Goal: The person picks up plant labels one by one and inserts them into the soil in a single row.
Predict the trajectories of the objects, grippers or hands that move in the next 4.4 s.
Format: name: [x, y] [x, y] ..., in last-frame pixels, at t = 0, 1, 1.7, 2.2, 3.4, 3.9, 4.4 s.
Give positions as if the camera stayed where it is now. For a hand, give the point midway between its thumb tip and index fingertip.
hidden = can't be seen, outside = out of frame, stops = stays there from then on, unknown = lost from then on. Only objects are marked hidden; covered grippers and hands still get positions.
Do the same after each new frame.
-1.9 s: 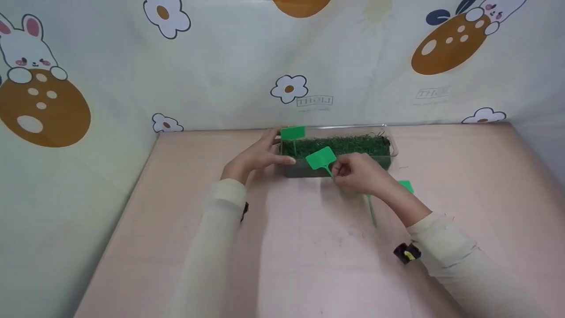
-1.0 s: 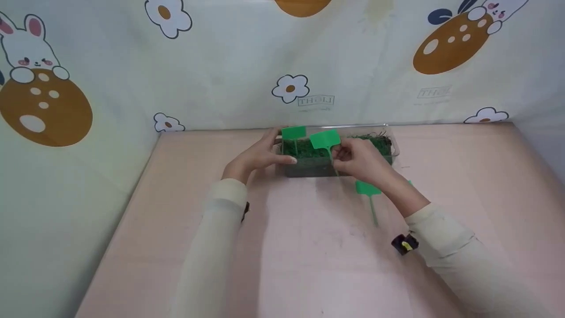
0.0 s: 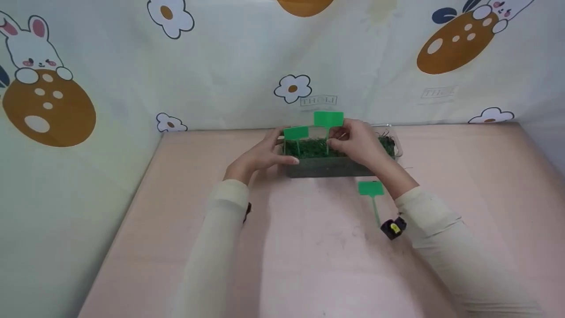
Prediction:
green T-shaped plant label: [328, 121] [325, 127] [325, 129] [325, 132] [324, 133] stops

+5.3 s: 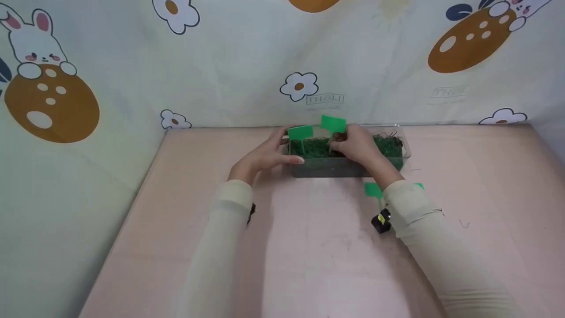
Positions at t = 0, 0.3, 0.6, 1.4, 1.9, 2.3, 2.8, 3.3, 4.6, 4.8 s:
right hand: [329, 146] [330, 148] [330, 149] [336, 144] [340, 142] [345, 141] [349, 140] [351, 139] [362, 143] [363, 144]

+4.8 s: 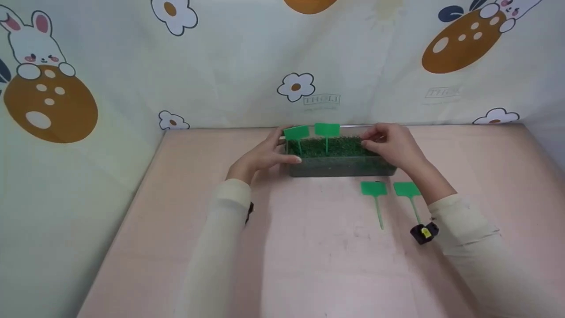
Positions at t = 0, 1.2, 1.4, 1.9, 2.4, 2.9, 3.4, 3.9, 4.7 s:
right hand: [360, 143] [371, 154] [373, 157] [373, 166] [373, 174] [374, 181] [376, 188] [375, 194] [375, 201]

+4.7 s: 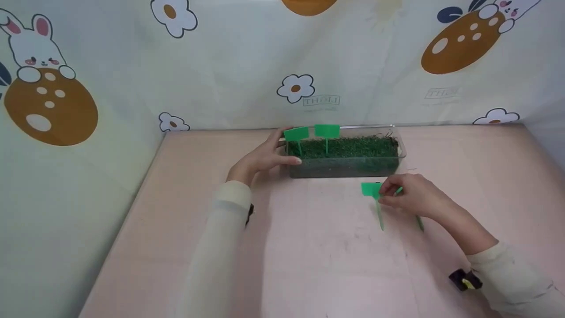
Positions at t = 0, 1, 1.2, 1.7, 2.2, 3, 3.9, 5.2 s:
green T-shaped plant label: [373, 191] [373, 191] [373, 191] [373, 191] [362, 194] [351, 191] [369, 166] [364, 118]
right hand: [376, 202] [375, 212] [375, 213] [383, 216] [384, 214] [373, 205] [368, 188] [354, 133]

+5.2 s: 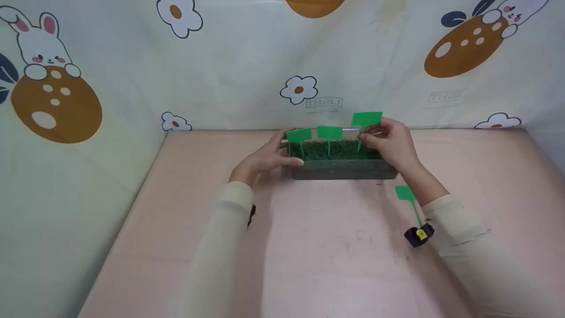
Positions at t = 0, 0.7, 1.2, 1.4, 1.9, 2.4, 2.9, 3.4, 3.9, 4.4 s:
green T-shaped plant label: [366, 120] [362, 129] [362, 131] stops
right hand: [357, 135] [354, 140] [354, 142] [354, 142] [355, 145] [354, 143] [355, 143] [363, 144] [372, 142] [378, 142]

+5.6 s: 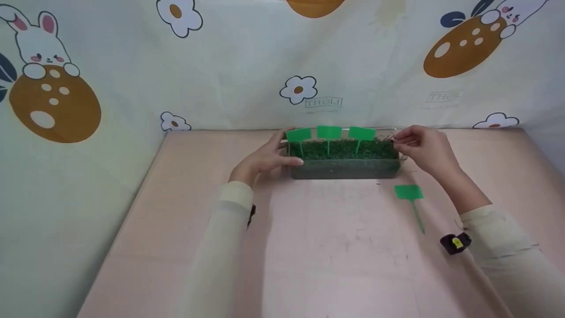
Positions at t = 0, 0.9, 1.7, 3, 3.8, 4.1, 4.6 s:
right hand: [391, 146] [402, 159] [410, 174] [414, 192] [415, 211] [415, 216] [418, 228]

